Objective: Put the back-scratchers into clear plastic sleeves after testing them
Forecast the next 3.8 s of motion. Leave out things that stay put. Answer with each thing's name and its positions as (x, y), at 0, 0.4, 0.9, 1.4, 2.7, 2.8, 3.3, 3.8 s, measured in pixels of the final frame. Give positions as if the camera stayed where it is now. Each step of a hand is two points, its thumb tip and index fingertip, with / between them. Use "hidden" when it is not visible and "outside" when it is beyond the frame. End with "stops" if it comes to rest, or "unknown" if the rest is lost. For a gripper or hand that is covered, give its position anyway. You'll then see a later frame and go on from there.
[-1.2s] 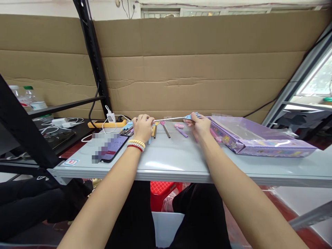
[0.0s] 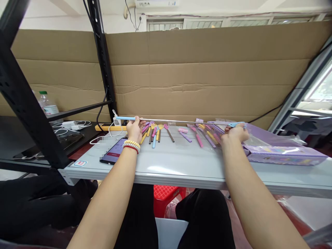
light blue telescopic back-scratcher: (179, 122) (175, 119) (177, 121) (161, 125) (168, 121) (176, 122) (174, 124) (179, 126)
left hand: (140, 115)/(138, 118) (133, 112)/(133, 116) (133, 116)/(130, 118) (159, 120)/(155, 121) (162, 117)/(159, 122) (173, 119)/(170, 124) (175, 119)/(172, 126) (175, 129)/(174, 127)
right hand: (241, 124)/(240, 126) (239, 121)/(236, 123) (241, 123)/(236, 125) (176, 124)/(181, 127) (197, 111)/(195, 120) (194, 112)/(191, 121) (192, 115)/(188, 123) (199, 112)/(195, 122)

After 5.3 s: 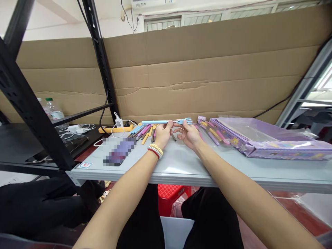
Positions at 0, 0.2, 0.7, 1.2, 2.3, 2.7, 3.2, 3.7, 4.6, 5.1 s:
light blue telescopic back-scratcher: (167, 122) (164, 120) (173, 121) (172, 124) (155, 128) (179, 133) (195, 131) (178, 143) (162, 125) (163, 126)
clear plastic sleeve: hidden hidden (176, 132) (176, 132) (176, 132) (176, 132) (176, 132) (176, 132) (176, 132) (185, 113)
left hand: (174, 118)/(174, 128) (161, 114)/(161, 124) (128, 119)/(129, 121) (117, 124)/(119, 126) (156, 115)/(156, 126) (163, 137)/(156, 145) (168, 139)/(161, 141) (175, 146)/(168, 149) (163, 126)/(163, 125) (166, 124)/(166, 128)
right hand: (181, 118)/(177, 122) (187, 115)/(184, 122) (235, 117)/(230, 123) (243, 120)/(241, 125) (206, 125)/(198, 142) (218, 122)/(213, 135) (239, 114)/(230, 130) (196, 132)/(195, 148) (182, 135)/(190, 139) (184, 126)/(188, 129)

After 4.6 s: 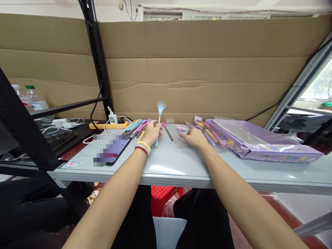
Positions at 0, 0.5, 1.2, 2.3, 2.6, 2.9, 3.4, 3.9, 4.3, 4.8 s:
light blue telescopic back-scratcher: (159, 123) (160, 125) (170, 132) (170, 131) (169, 131) (170, 131) (171, 129) (174, 130) (182, 126) (184, 125)
clear plastic sleeve: (175, 133) (185, 112) (205, 98) (187, 124) (187, 123) (186, 124) (187, 121) (188, 122) (195, 120) (193, 119)
left hand: (160, 124)/(161, 124) (164, 122)/(163, 126) (174, 136)/(173, 136) (173, 133)/(175, 131) (173, 133)/(174, 130) (173, 133)/(175, 130) (172, 132)/(175, 132) (172, 134)/(170, 117) (173, 137)/(170, 132) (174, 137)/(172, 123)
right hand: (179, 135)/(186, 139) (182, 126)/(186, 129) (191, 117)/(194, 122) (187, 122)/(184, 121) (190, 121)/(188, 121) (190, 119)/(184, 122) (186, 118)/(184, 121) (181, 124)/(181, 127) (188, 120)/(190, 122) (177, 127)/(177, 129)

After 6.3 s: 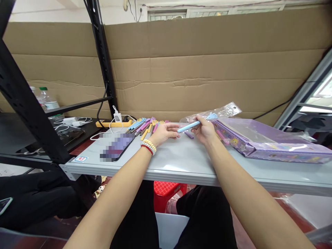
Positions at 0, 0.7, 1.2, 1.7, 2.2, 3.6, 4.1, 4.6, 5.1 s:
light blue telescopic back-scratcher: (198, 123) (198, 119) (199, 120) (198, 120) (196, 120) (187, 122) (174, 127) (167, 124) (164, 124)
clear plastic sleeve: (210, 115) (205, 110) (206, 112) (205, 111) (202, 111) (187, 122) (175, 132) (168, 126) (165, 126)
left hand: (182, 136)/(181, 128) (182, 137)/(179, 138) (182, 137)/(179, 134) (182, 137)/(181, 131) (180, 141)/(180, 129) (177, 128)/(177, 135) (181, 128)/(173, 134) (174, 122)/(170, 128) (172, 121)/(169, 127)
right hand: (195, 113)/(195, 119) (184, 120)/(184, 124) (185, 119)/(187, 123) (183, 121)/(185, 124) (181, 122)/(183, 126) (179, 132)/(179, 134) (173, 143)/(176, 144) (172, 142)/(174, 144) (171, 142)/(177, 149)

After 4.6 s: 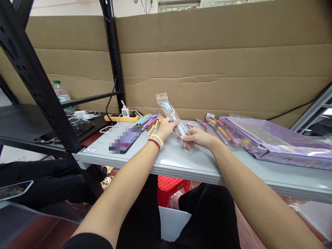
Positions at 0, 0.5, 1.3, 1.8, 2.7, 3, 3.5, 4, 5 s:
light blue telescopic back-scratcher: (175, 120) (172, 120) (173, 119) (165, 116) (181, 118) (184, 115) (193, 115) (195, 113) (187, 111)
clear plastic sleeve: (176, 122) (173, 122) (174, 119) (166, 118) (181, 116) (184, 112) (196, 110) (198, 109) (188, 107)
left hand: (182, 118)/(178, 125) (180, 118)/(176, 123) (181, 121)/(179, 125) (171, 119)/(171, 120) (185, 129)/(185, 124) (189, 131)/(186, 124) (188, 136)/(186, 127) (190, 133)/(186, 133) (189, 128)/(179, 130)
right hand: (179, 138)/(181, 141) (178, 138)/(184, 146) (179, 131)/(182, 141) (189, 148)/(174, 130) (181, 134)/(183, 135) (182, 132)/(185, 133) (182, 127)/(193, 130) (182, 128)/(189, 131) (184, 127)/(190, 129)

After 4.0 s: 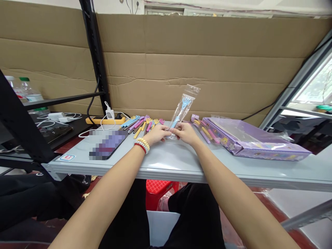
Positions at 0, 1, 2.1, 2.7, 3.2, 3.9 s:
light blue telescopic back-scratcher: (179, 115) (172, 113) (173, 114) (161, 107) (164, 112) (165, 113)
clear plastic sleeve: (182, 111) (173, 109) (174, 110) (161, 101) (165, 107) (166, 107)
left hand: (175, 135)/(172, 135) (174, 130)/(165, 132) (177, 132)/(172, 130) (164, 127)/(161, 123) (161, 131)/(160, 128) (161, 131)/(160, 127)
right hand: (168, 129)/(174, 133) (169, 129)/(176, 131) (168, 132)/(174, 132) (184, 115)/(184, 124) (201, 127)/(200, 128) (178, 128)/(178, 127)

